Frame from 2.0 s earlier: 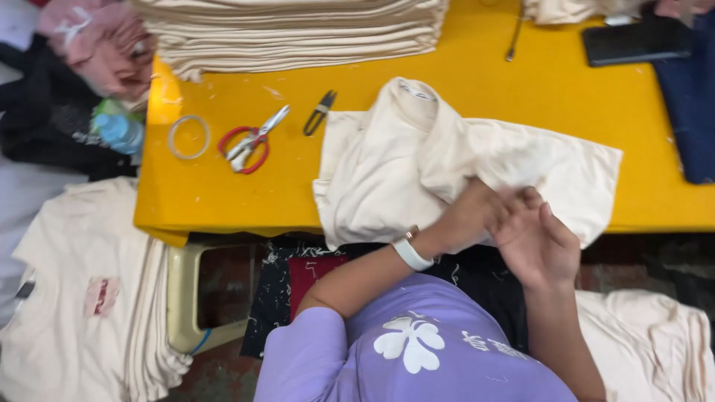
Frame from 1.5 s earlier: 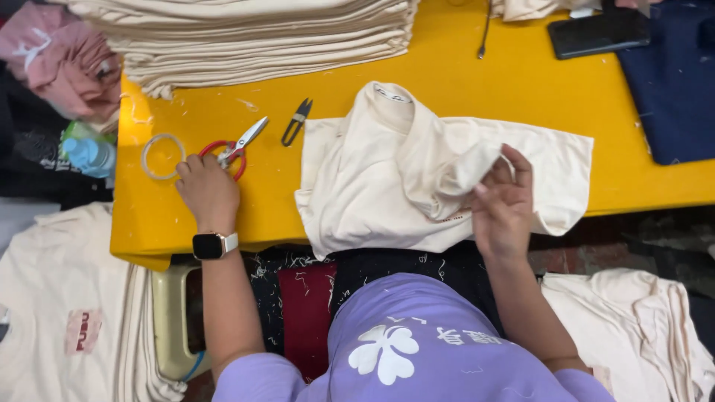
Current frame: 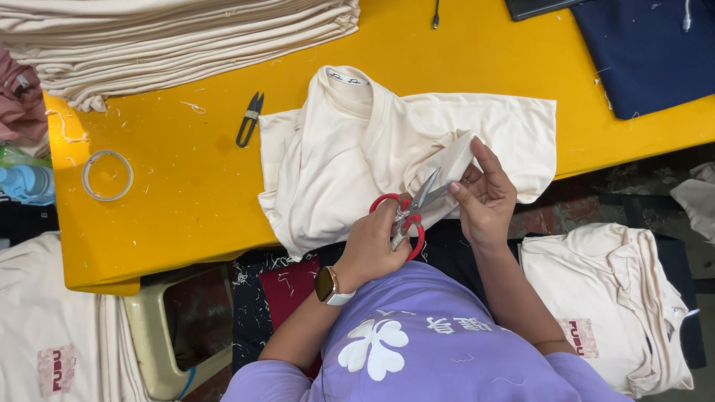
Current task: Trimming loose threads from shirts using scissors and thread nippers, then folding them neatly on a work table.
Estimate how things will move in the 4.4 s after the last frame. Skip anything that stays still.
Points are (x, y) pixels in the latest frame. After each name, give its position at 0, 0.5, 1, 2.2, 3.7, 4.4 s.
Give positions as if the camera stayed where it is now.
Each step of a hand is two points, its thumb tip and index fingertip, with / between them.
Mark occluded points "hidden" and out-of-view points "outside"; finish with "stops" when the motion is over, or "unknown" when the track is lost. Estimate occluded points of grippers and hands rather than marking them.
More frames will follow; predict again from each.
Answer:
red-handled scissors: (410, 210) (422, 208) (425, 206) (418, 189) (418, 204) (414, 207)
left hand: (409, 238)/(405, 210) (412, 238)/(414, 209) (418, 237)/(418, 208) (415, 220)/(418, 188) (408, 234)/(412, 204) (409, 234)/(412, 205)
right hand: (451, 184)/(479, 141) (449, 189)/(482, 146) (448, 192)/(482, 149) (468, 176)/(497, 133) (457, 184)/(497, 135) (463, 182)/(497, 131)

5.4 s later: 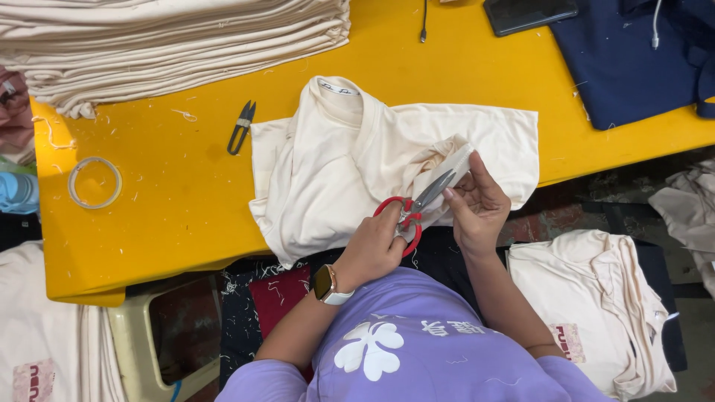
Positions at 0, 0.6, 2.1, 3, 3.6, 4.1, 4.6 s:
right hand: (444, 192)/(477, 154) (443, 189)/(477, 149) (463, 183)/(488, 148) (459, 198)/(481, 160) (461, 197)/(485, 161) (456, 196)/(486, 161) (453, 196)/(483, 161)

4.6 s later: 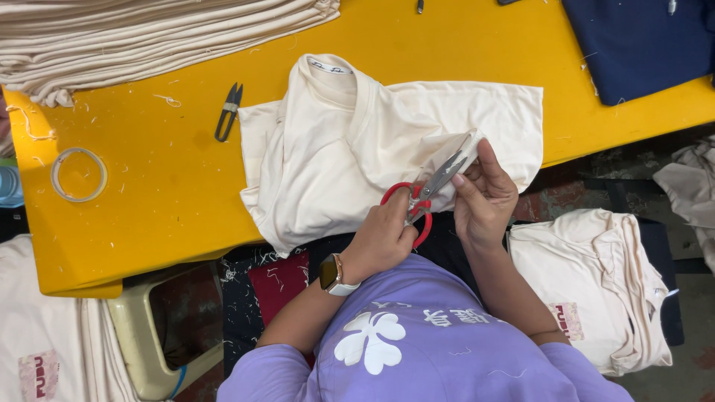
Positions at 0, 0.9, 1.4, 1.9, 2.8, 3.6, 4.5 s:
red-handled scissors: (421, 199) (393, 168) (416, 195) (421, 196) (426, 195) (433, 196) (433, 192)
left hand: (408, 227)/(415, 195) (407, 189)/(405, 156) (405, 223)/(410, 191) (407, 226)/(414, 196) (412, 226)/(416, 199) (419, 227)/(424, 200) (421, 224)/(423, 198)
right hand: (453, 180)/(485, 142) (463, 174)/(487, 139) (462, 175)/(490, 139) (459, 179)/(491, 141) (461, 176)/(492, 140) (468, 177)/(501, 138) (473, 174)/(499, 139)

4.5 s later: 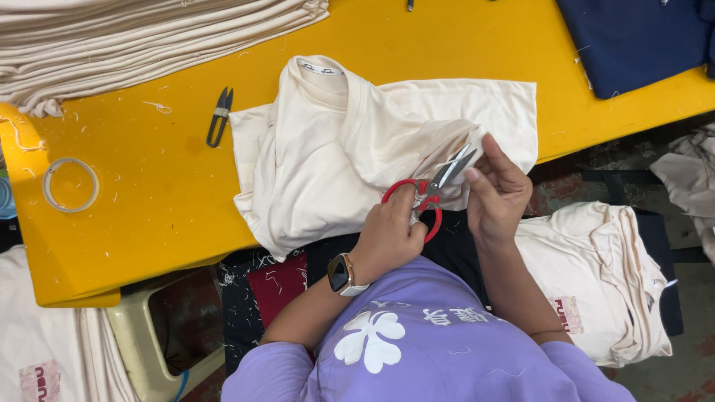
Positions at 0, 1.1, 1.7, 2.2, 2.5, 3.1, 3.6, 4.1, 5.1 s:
red-handled scissors: (428, 192) (430, 192) (424, 195) (396, 170) (397, 143) (432, 166) (379, 178) (384, 164) (398, 166)
left hand: (416, 225)/(418, 198) (416, 229)/(421, 202) (411, 227)/(416, 202) (421, 183)/(412, 158) (427, 163)/(414, 142) (434, 179)/(435, 159) (363, 200)/(375, 167) (381, 187)/(374, 173) (428, 177)/(415, 166)
right hand: (467, 173)/(493, 137) (461, 174)/(495, 136) (458, 176)/(491, 134) (452, 175)/(480, 124) (454, 175)/(470, 126) (454, 173)/(462, 131) (459, 172)/(465, 126) (459, 173)/(465, 125) (454, 178)/(469, 147)

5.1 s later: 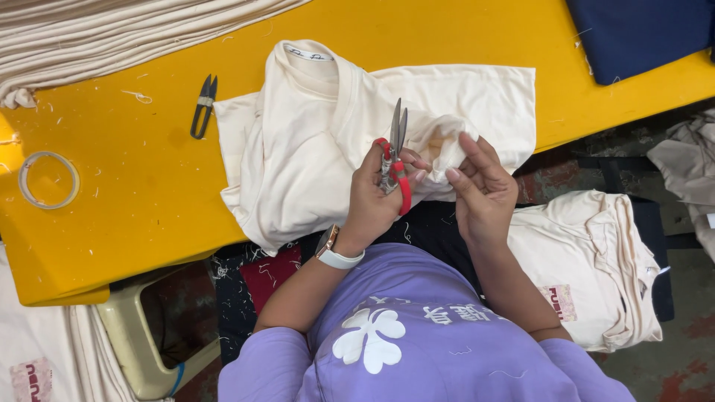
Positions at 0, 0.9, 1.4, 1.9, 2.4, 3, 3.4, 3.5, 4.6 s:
red-handled scissors: (393, 160) (416, 156) (402, 147) (420, 146) (421, 146) (395, 143) (401, 153) (377, 143) (424, 156)
left hand: (425, 172)/(411, 160) (418, 171)/(415, 156) (412, 167)/(411, 149) (422, 172)/(411, 141) (421, 172)/(416, 147) (420, 162)/(407, 143) (421, 168)/(409, 151) (407, 160)/(393, 146) (427, 172)/(424, 151)
right hand: (451, 172)/(467, 138) (443, 178)/(466, 139) (439, 174)/(462, 133) (436, 173)/(461, 134) (436, 172)/(459, 132) (441, 170)/(459, 129) (441, 172)/(454, 135) (452, 168)/(462, 151) (432, 177)/(438, 148)

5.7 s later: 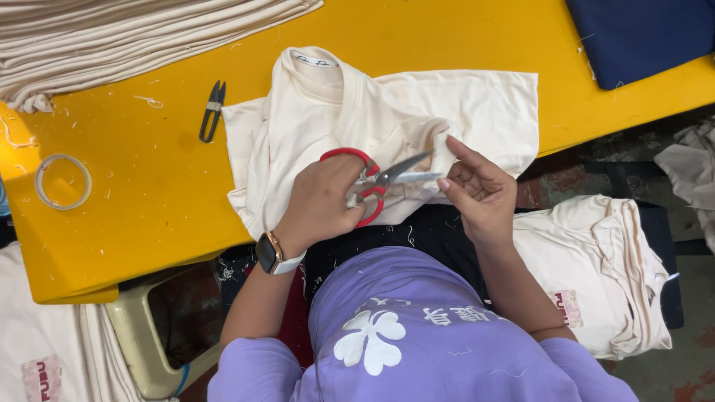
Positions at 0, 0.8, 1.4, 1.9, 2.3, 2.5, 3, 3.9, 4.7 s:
cream FUBU T-shirt: (363, 140) (362, 139) (362, 140) (361, 138) (361, 137) (360, 139) (364, 139) (421, 145) (376, 117)
red-handled scissors: (377, 181) (378, 187) (370, 183) (371, 179) (418, 178) (390, 157) (316, 124) (127, 197) (127, 197)
left hand: (363, 203)/(366, 174) (356, 202)/(371, 180) (352, 198)/(364, 181) (366, 198)/(365, 181) (416, 178)/(420, 165) (408, 171)/(411, 156) (332, 147)/(311, 123) (235, 135)/(248, 129) (183, 85)/(181, 75)
right hand: (439, 183)/(453, 141) (440, 182)/(453, 140) (439, 181)/(452, 139) (442, 180)/(455, 140) (436, 179)/(450, 143) (435, 180)/(450, 143) (447, 178)/(457, 139) (625, 137)/(631, 127) (379, 16)/outside

